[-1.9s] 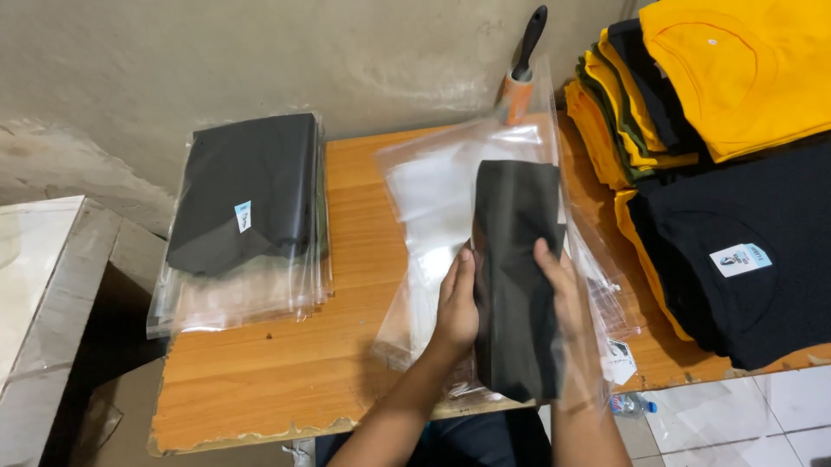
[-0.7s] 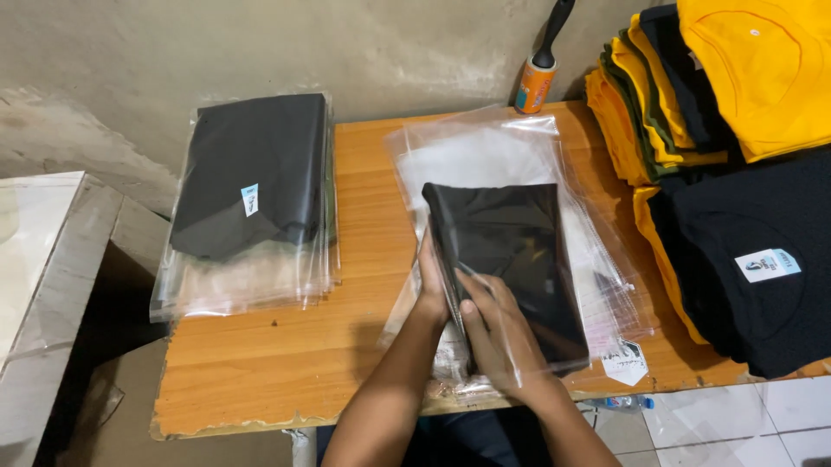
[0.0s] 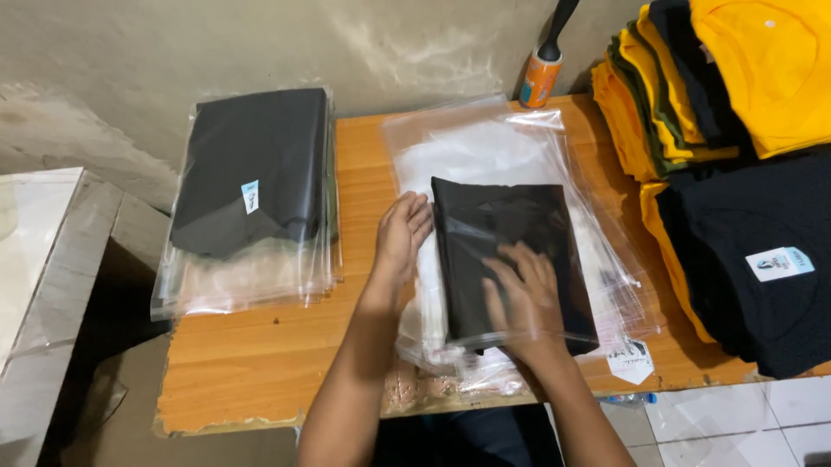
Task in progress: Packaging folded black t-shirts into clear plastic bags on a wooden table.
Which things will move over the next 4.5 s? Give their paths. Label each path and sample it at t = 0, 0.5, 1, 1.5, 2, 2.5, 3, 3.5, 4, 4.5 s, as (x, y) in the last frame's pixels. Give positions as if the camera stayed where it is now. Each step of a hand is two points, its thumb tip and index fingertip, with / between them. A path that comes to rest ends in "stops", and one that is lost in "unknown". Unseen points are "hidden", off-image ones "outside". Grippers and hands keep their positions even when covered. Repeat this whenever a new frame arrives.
folded black t-shirt: (509, 266) (514, 266) (516, 268) (511, 272) (507, 268) (508, 269) (511, 276) (514, 274) (512, 276) (552, 186)
clear plastic bag: (509, 266) (514, 266) (516, 268) (511, 270) (507, 268) (508, 269) (511, 276) (514, 274) (512, 276) (545, 205)
left hand: (411, 195)/(415, 193) (434, 259)/(435, 255) (434, 243)/(435, 254) (441, 252)/(441, 253) (440, 254)/(430, 241) (439, 251)/(426, 235) (424, 307)/(442, 307) (436, 329)/(447, 333) (439, 320)/(452, 318) (419, 157)/(413, 138)
right hand: (490, 283)/(485, 262) (446, 278)/(461, 234) (449, 294)/(473, 246) (466, 347)/(552, 291) (455, 342)/(547, 269) (486, 344)/(540, 289) (641, 355)/(650, 337) (613, 341)/(610, 330) (605, 349)/(607, 336) (696, 188)/(699, 188)

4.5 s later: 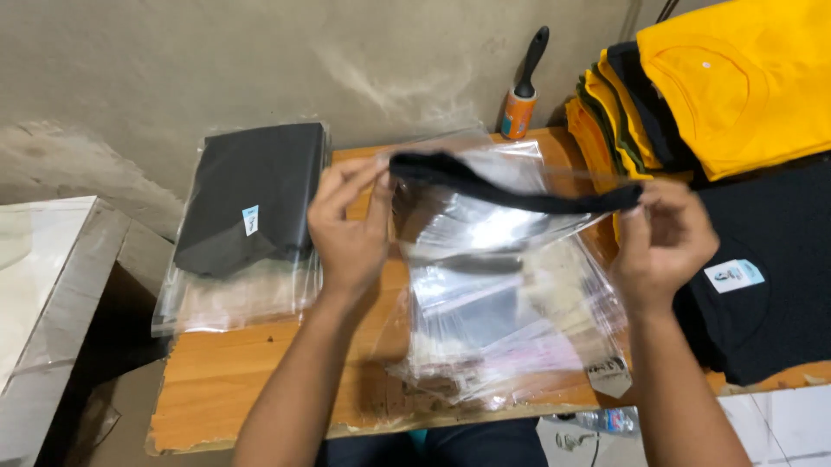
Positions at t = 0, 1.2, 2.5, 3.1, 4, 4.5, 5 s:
folded black t-shirt: (509, 201) (489, 222) (484, 307) (410, 247) (248, 198) (261, 204) (261, 202)
clear plastic bag: (504, 218) (492, 184) (487, 327) (404, 270) (240, 220) (255, 223) (257, 219)
left hand: (391, 177)/(387, 162) (340, 94)/(343, 77) (424, 327)/(407, 307) (322, 267)/(313, 241) (282, 151)/(236, 116) (304, 154)/(266, 123) (311, 156)/(271, 124)
right hand: (635, 201)/(637, 201) (725, 80)/(733, 81) (569, 327)/(572, 311) (480, 272)/(482, 271) (329, 271)/(332, 233) (442, 290)/(443, 260) (442, 299)/(443, 270)

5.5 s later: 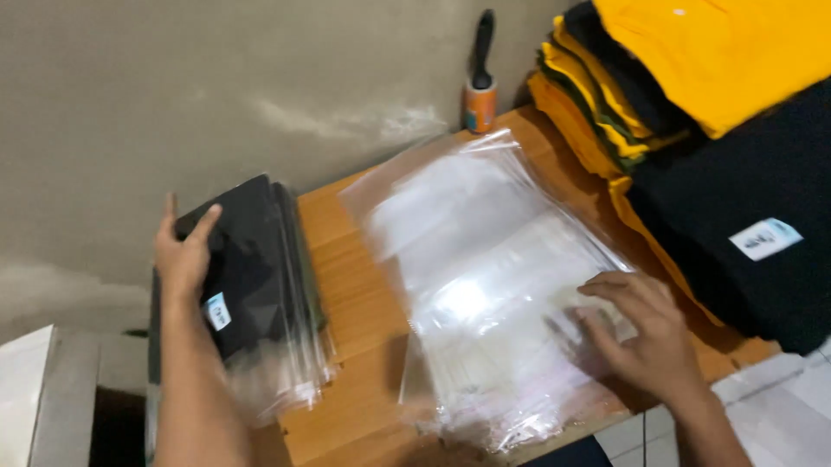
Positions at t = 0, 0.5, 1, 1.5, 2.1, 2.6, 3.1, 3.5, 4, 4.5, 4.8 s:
folded black t-shirt: (756, 214) (756, 214) (767, 196) (785, 203) (654, 316) (489, 315) (490, 325) (485, 328) (508, 367) (542, 369) (530, 400)
left hand: (217, 208)/(171, 196) (472, 357)/(456, 311) (531, 364)/(526, 334) (526, 359)/(522, 327) (590, 390)/(512, 260) (425, 353)/(431, 335) (425, 331)/(401, 308) (421, 337)/(386, 300) (484, 374)/(451, 299) (485, 341)/(459, 347) (452, 348)/(455, 303)
right hand: (584, 314)/(582, 292) outside outside outside (778, 309)/(717, 262) (433, 262)/(434, 232) (508, 297)/(543, 270) (502, 292)/(504, 285) (489, 351)/(463, 286) (531, 380)/(511, 307) (559, 437)/(511, 352)

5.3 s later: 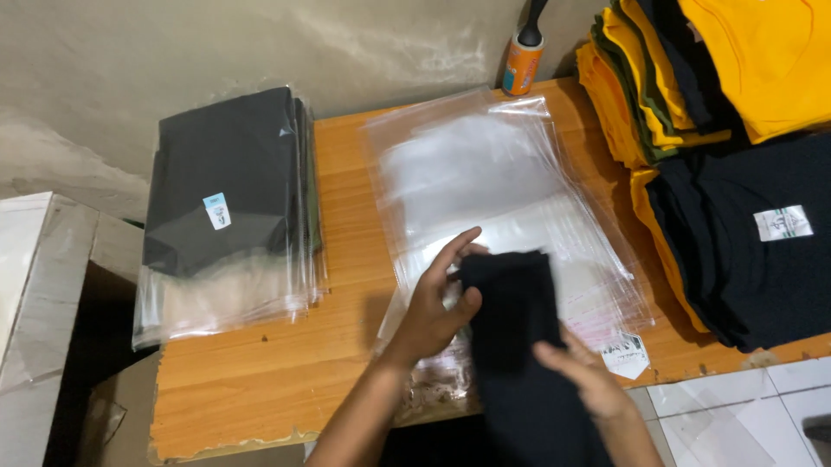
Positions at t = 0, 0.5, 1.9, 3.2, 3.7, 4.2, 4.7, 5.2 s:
folded black t-shirt: (526, 363) (625, 348) (636, 334) (569, 360) (543, 359) (565, 358) (567, 359) (559, 372)
clear plastic bag: hidden (482, 247) (464, 190) (482, 240) (472, 236) (457, 240) (462, 239) (465, 247)
left hand: (478, 292)/(479, 233) (433, 284)/(448, 298) (371, 159)/(375, 144) (480, 283)/(503, 287) (480, 274)/(484, 278) (417, 263)/(415, 264) (433, 290)/(426, 276) (456, 282)/(456, 274)
right hand: (542, 349)/(546, 322) (646, 362)/(652, 327) (658, 352)/(659, 320) (601, 373)/(587, 348) (555, 344)/(546, 325) (592, 384)/(580, 347) (591, 382)/(580, 348) (579, 363)/(556, 343)

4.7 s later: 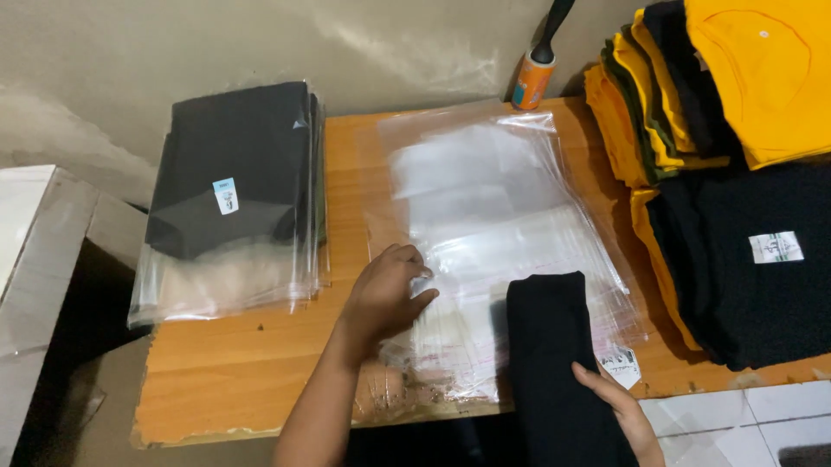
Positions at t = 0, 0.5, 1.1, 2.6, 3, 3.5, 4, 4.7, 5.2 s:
folded black t-shirt: (561, 374) (554, 385) (521, 390) (484, 324) (491, 308) (520, 278) (533, 281) (546, 316) (519, 293)
clear plastic bag: (467, 246) (471, 254) (463, 255) (461, 239) (456, 234) (520, 256) (531, 281) (539, 281) (515, 278)
left hand: (435, 295)/(429, 281) (461, 288)/(461, 280) (487, 299)/(484, 290) (434, 250)/(380, 216) (474, 283)/(348, 233) (522, 329)/(494, 263) (543, 414)/(521, 323) (488, 260)/(498, 252) (432, 211)/(442, 211)
right hand: (584, 399)/(574, 364) (574, 378)/(552, 357) (528, 374)/(526, 350) (478, 278)/(474, 251) (494, 263)/(484, 247) (540, 228)/(519, 230) (555, 234)/(521, 252) (569, 256)/(541, 240) (483, 256)/(516, 205)

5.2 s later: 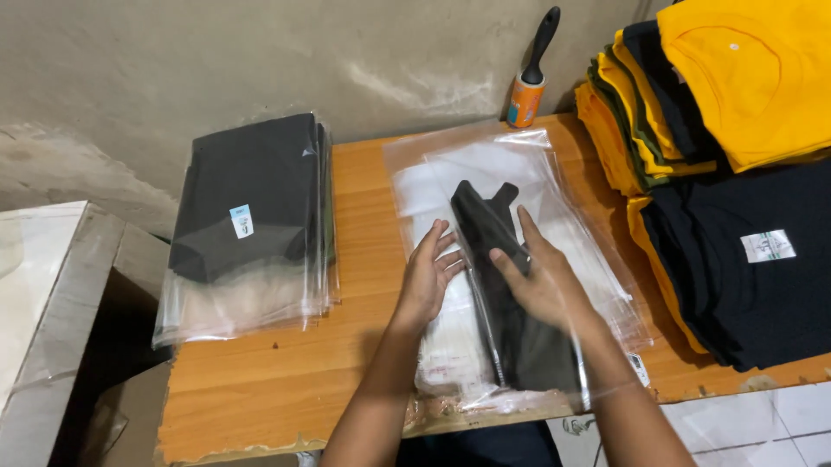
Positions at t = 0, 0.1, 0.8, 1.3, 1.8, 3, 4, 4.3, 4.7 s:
folded black t-shirt: (522, 296) (516, 297) (520, 307) (506, 312) (521, 303) (539, 292) (523, 291) stops
clear plastic bag: (519, 283) (519, 287) (519, 296) (505, 303) (519, 296) (538, 289) (523, 288) stops
left hand: (436, 223)/(447, 223) (445, 221)/(452, 221) (434, 239)/(442, 239) (420, 250)/(429, 253) (428, 249)/(437, 252) (458, 267)/(464, 280) (438, 252)/(445, 257) (440, 252)/(444, 256) (437, 247)/(438, 257)
right hand: (486, 261)/(515, 213) (497, 259)/(526, 213) (538, 273)/(527, 241) (516, 317)/(482, 274) (495, 275)/(508, 239) (489, 282)/(477, 242) (483, 300)/(516, 253) (458, 343)/(498, 259) (467, 356)/(492, 263)

